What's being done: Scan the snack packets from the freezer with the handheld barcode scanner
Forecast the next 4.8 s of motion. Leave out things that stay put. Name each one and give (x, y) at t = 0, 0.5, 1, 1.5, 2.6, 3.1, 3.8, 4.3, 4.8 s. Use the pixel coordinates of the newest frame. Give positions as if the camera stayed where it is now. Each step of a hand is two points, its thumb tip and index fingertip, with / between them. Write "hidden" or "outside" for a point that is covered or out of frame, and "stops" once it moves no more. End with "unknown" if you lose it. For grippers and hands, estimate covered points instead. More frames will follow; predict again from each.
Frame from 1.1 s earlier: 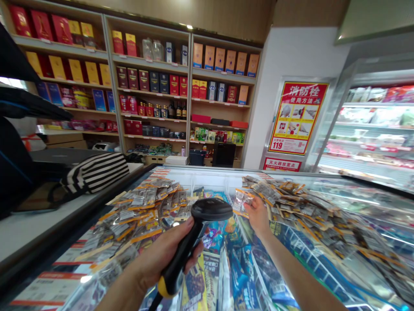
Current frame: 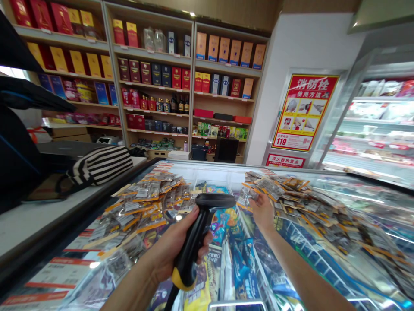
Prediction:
black and yellow barcode scanner: (200, 226) (198, 205) (202, 222) (197, 214) (172, 201) (180, 206) (205, 228) (206, 228) (149, 195)
clear snack packet with orange edges: hidden hidden hidden hidden hidden (244, 198) (251, 191) (252, 193) (226, 196)
left hand: (199, 210)/(211, 227) (199, 192)/(207, 204) (204, 207)/(210, 223) (200, 202)/(207, 216) (182, 189)/(179, 204) (190, 194)/(187, 209) (213, 217)/(210, 237) (213, 219)/(211, 242) (163, 187)/(158, 199)
right hand: (250, 199)/(252, 194) (249, 200)/(250, 194) (252, 199)/(254, 195) (250, 200)/(250, 193) (263, 198)/(268, 190) (245, 197)/(249, 197) (254, 188)/(255, 184) (254, 189)/(254, 185) (232, 191)/(232, 188)

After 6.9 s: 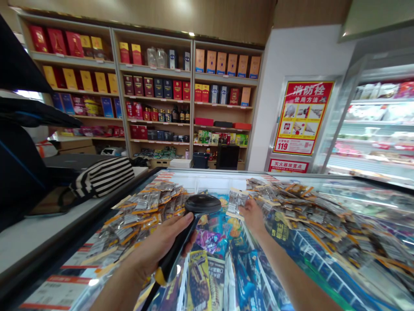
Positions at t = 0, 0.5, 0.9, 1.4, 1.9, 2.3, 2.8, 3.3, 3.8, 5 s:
black and yellow barcode scanner: (189, 226) (189, 228) (161, 210) (172, 213) (186, 222) (186, 223) (192, 233) (189, 230) (190, 230) (163, 212)
clear snack packet with orange edges: (236, 204) (236, 204) (217, 204) hidden hidden hidden hidden hidden hidden hidden
clear snack packet with orange edges: hidden hidden hidden hidden (245, 210) (245, 201) (244, 202) (244, 202) (243, 202) hidden
left hand: (193, 214)/(194, 231) (192, 214)/(200, 227) (169, 198)/(168, 214) (178, 201)/(178, 221) (193, 212)/(191, 232) (192, 211)/(193, 233) (195, 218)/(205, 234) (191, 215)/(204, 225) (191, 213)/(203, 223) (173, 199)/(171, 215)
right hand: (240, 206)/(243, 206) (241, 207)/(244, 206) (222, 199)/(226, 196) (211, 198)/(220, 193) (253, 213)/(254, 213) (247, 202)/(248, 202) (245, 203)/(247, 201) (244, 205)/(246, 201) (243, 205)/(245, 202) (250, 195)/(255, 191)

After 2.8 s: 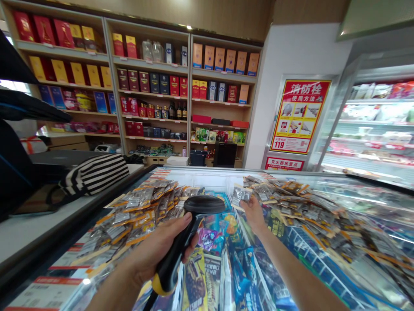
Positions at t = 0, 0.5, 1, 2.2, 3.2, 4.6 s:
black and yellow barcode scanner: (188, 232) (184, 228) (185, 229) (158, 210) (184, 229) (154, 211)
clear snack packet with orange edges: hidden hidden hidden hidden (245, 199) (213, 199)
left hand: (191, 216)/(201, 232) (187, 213)/(200, 223) (187, 211)/(199, 221) (169, 197)/(166, 214) (189, 213)/(192, 234) (167, 197)/(163, 211)
right hand: (242, 201)/(244, 198) (241, 202)/(243, 199) (240, 203)/(242, 199) (247, 193)/(252, 189) (249, 199)/(246, 194) (219, 195)/(219, 192)

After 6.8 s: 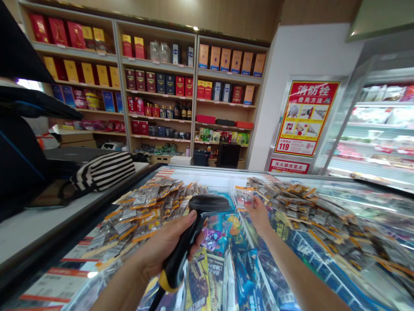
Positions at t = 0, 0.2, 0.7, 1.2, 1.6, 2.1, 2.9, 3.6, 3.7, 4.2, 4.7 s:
black and yellow barcode scanner: (193, 229) (192, 228) (195, 232) (192, 229) (193, 229) (195, 226) (163, 208) (183, 217) (184, 218) (189, 224) (194, 231)
clear snack packet with orange edges: (244, 198) (245, 198) (246, 198) (245, 199) (245, 200) (244, 199) (204, 194) hidden hidden hidden hidden
clear snack packet with orange edges: hidden hidden hidden hidden hidden hidden hidden (255, 198) (253, 200) (244, 211) (243, 201)
left hand: (196, 213)/(207, 226) (192, 210)/(204, 222) (196, 214)/(209, 226) (193, 213)/(207, 222) (190, 213)/(208, 226) (203, 215)/(203, 233) (174, 198)/(169, 211) (191, 205)/(190, 227) (192, 207)/(190, 229) (195, 211)/(195, 232) (199, 215)/(202, 236)
right hand: (246, 204)/(247, 199) (246, 204)/(247, 199) (247, 204)/(247, 198) (245, 205)/(247, 201) (245, 205)/(246, 201) (245, 205)/(246, 201) (207, 190)/(212, 189) (255, 203)/(256, 200) (251, 208)/(250, 204) (244, 209)/(248, 210) (246, 205)/(245, 198)

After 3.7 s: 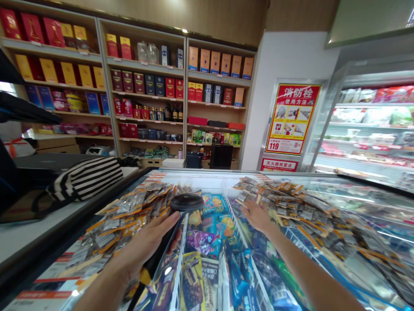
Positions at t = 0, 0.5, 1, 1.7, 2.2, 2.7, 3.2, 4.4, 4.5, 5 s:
black and yellow barcode scanner: (173, 225) (179, 230) (184, 238) (186, 237) (171, 225) (156, 217) (173, 224) (179, 232) (179, 232) (181, 236)
clear snack packet with orange edges: (245, 200) (237, 212) (236, 202) (236, 200) (237, 203) (191, 200) hidden hidden hidden hidden
left hand: (181, 213)/(180, 235) (185, 217)/(186, 238) (189, 220)/(192, 242) (188, 222)/(195, 244) (177, 212)/(179, 232) (167, 204)/(163, 222) (180, 212)/(180, 234) (184, 218)/(188, 238) (184, 219)/(187, 239) (185, 223)/(190, 244)
right hand: (243, 208)/(242, 205) (237, 210)/(240, 211) (238, 206)/(237, 199) (238, 206)/(237, 200) (239, 204)/(241, 195) (191, 194)/(198, 193) (248, 202)/(255, 200) (239, 204)/(237, 200) unknown

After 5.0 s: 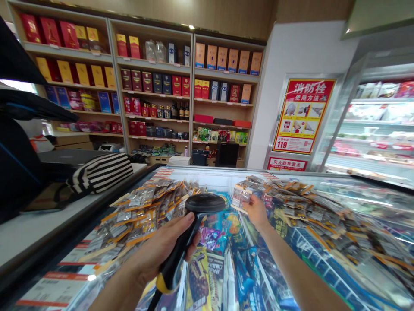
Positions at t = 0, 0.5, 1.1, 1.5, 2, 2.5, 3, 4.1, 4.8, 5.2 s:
black and yellow barcode scanner: (190, 230) (191, 231) (167, 210) (172, 211) (178, 212) (183, 212) (189, 226) (193, 229) (166, 209) (172, 211)
clear snack packet with orange edges: (241, 198) (241, 197) (214, 202) (200, 195) hidden hidden hidden hidden hidden hidden
clear snack packet with orange edges: hidden hidden hidden hidden hidden hidden (275, 232) (239, 197) (219, 197) hidden
bunch of orange-edged snack packets: hidden hidden hidden hidden (249, 183) (257, 204) (266, 202) hidden hidden hidden
left hand: (193, 217)/(198, 238) (195, 216)/(207, 232) (173, 199)/(174, 218) (178, 200)/(179, 221) unknown
right hand: (244, 202)/(242, 197) (244, 202)/(242, 199) (217, 197)/(220, 192) (203, 191)/(208, 189) (246, 176)/(250, 173) (253, 200)/(249, 196) (274, 232)/(279, 232) (240, 201)/(239, 195) (220, 194)/(225, 188) (208, 194)/(215, 189)

